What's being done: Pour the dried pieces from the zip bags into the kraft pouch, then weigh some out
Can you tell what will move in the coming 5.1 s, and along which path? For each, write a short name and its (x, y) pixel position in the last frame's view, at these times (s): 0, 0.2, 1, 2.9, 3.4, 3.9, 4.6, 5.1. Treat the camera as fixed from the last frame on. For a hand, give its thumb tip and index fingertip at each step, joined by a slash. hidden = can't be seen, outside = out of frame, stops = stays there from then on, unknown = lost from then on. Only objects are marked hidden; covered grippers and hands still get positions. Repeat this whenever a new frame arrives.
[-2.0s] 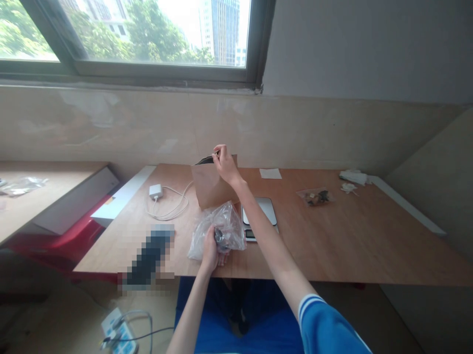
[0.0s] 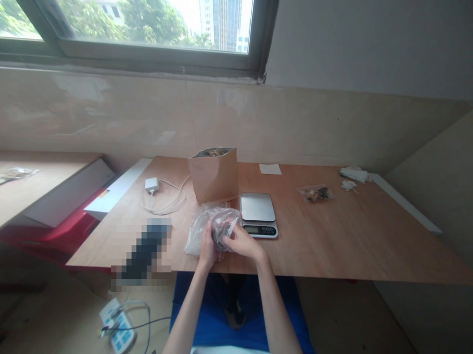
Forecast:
clear zip bag: (224, 229) (224, 230) (226, 229) hidden (217, 227) (221, 225) (252, 223) (234, 232)
bunch of dark dried pieces: (220, 234) (220, 234) (223, 235) (221, 150) hidden hidden hidden hidden
right hand: (224, 236)/(218, 226) (227, 233)/(219, 226) (218, 241)/(218, 233) (223, 152)/(218, 146) (224, 157)/(216, 158) (225, 210)/(225, 209) (266, 208)/(266, 211) (247, 210)/(245, 212)

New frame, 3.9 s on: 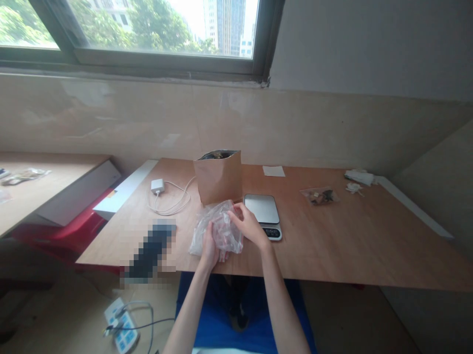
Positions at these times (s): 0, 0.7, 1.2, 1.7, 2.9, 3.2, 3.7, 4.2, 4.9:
clear zip bag: (225, 226) (259, 225) (244, 235) (253, 221) (222, 229) stops
clear zip bag with red seal: (319, 197) (319, 197) (319, 197) (319, 197) (319, 197) (319, 197) (321, 193) (320, 217) (274, 240)
bunch of dark and tan dried pieces: (324, 197) (324, 197) (324, 197) (324, 197) (324, 197) (324, 197) (328, 193) (320, 220) (275, 245)
left hand: (213, 221)/(226, 219) (221, 217)/(222, 217) (222, 209)/(225, 213) (238, 222)/(240, 230) (206, 227)/(201, 227) (216, 224)/(209, 208) (231, 232)/(229, 217) (228, 224)/(222, 218) (257, 234)/(251, 247)
right hand: (229, 212)/(229, 211) (270, 210)/(270, 213) (251, 212)/(248, 214) (268, 210)/(265, 208) (287, 212)/(282, 212) (304, 208)/(309, 200) (308, 199)/(306, 195) (328, 219)/(325, 216) (281, 210)/(277, 210)

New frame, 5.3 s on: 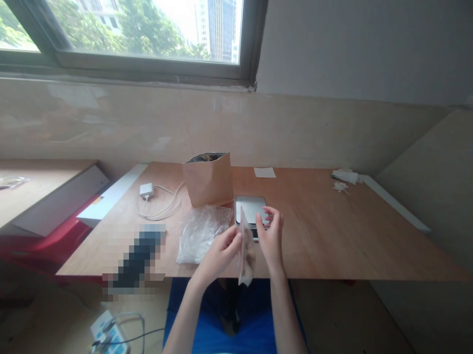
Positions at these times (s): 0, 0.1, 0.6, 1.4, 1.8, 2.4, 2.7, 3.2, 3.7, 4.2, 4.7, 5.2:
clear zip bag with red seal: (246, 249) (235, 245) (230, 233) (232, 222) (237, 229) (232, 227) (235, 233) (236, 233) (233, 228) (235, 228) (236, 226) (228, 227)
bunch of dark and tan dried pieces: (249, 256) (232, 253) (234, 237) (236, 216) (233, 231) (224, 232) (229, 236) (230, 238) (231, 235) (234, 233) (236, 230) (238, 231)
left hand: (243, 232)/(237, 246) (237, 226)/(232, 240) (232, 222)/(227, 234) (215, 220)/(210, 235) (221, 224)/(230, 224) (214, 222)/(221, 218) (220, 224)/(225, 219) (223, 224)/(228, 220) (219, 224)/(226, 220) (230, 234)/(227, 219) (231, 232)/(231, 221) (225, 230)/(224, 221)
right hand: (259, 214)/(262, 211) (252, 215)/(255, 218) (231, 226)/(234, 239) (258, 220)/(267, 231) (257, 221)/(259, 232) (251, 217)/(245, 216) (245, 222)/(243, 216) (232, 228)/(231, 221) (230, 232)/(229, 222) (230, 234)/(230, 224) (233, 229)/(233, 224) (235, 226)/(235, 223)

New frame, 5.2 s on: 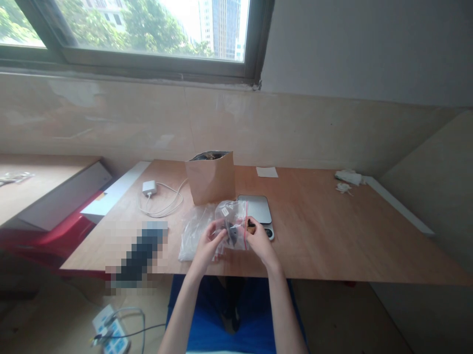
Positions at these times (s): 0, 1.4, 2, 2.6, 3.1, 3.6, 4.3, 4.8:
clear zip bag with red seal: (231, 225) (230, 229) (216, 218) (211, 221) stops
bunch of dark and tan dried pieces: (241, 230) (241, 227) (255, 219) (228, 153) (220, 154) (219, 155) hidden hidden
left hand: (227, 228)/(226, 220) (227, 233)/(226, 221) (210, 226)/(212, 218) (207, 227)/(209, 220) stops
right hand: (237, 225)/(237, 222) (238, 220)/(239, 223) (253, 215)/(249, 213) (230, 153)/(223, 150) (220, 154)/(214, 152) (211, 159)/(217, 152) (204, 163)/(215, 160) (214, 157)/(214, 162)

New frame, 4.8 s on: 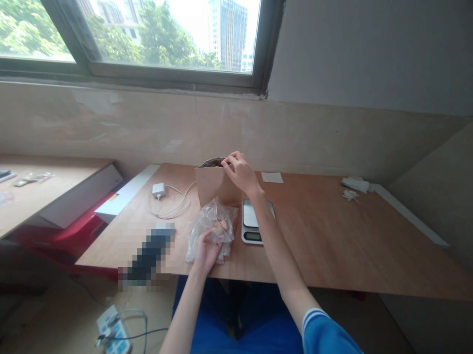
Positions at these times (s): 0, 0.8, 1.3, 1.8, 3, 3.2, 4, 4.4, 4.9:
clear zip bag with red seal: (216, 224) (215, 226) (214, 225) (216, 223) (217, 223) (219, 224) (238, 222) (229, 233) (221, 236)
small bunch of tan dried pieces: (221, 226) (221, 227) (220, 224) (215, 151) hidden hidden hidden hidden hidden
right hand: (223, 162)/(223, 166) (220, 223)/(220, 225) (217, 224)/(216, 221) (220, 156)/(215, 155) (223, 182)/(219, 181) (219, 205)/(221, 200) (249, 200)/(247, 204) (242, 211)/(240, 214) (236, 215)/(233, 217)

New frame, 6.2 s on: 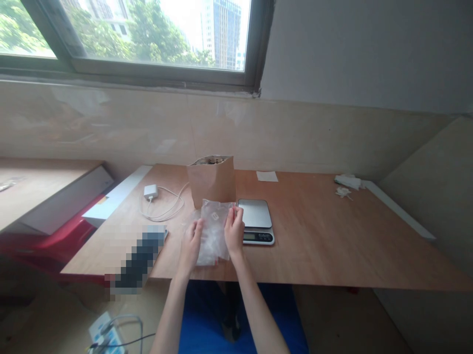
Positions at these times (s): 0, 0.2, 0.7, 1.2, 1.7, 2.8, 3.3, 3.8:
clear zip bag with red seal: (215, 230) (212, 228) (207, 233) stops
left hand: (201, 220)/(204, 223) (205, 223)/(206, 228) (201, 227)/(196, 222) (218, 231)/(220, 221) (218, 234)/(218, 223) (217, 234)/(219, 223) (217, 234)/(217, 223) (220, 222)/(219, 217)
right hand: (231, 210)/(227, 210) (227, 207)/(224, 207) (222, 213)/(220, 210) (227, 218)/(227, 214) (268, 224)/(271, 220) (262, 233)/(272, 216) (263, 230)/(274, 216) (292, 235)/(294, 226)

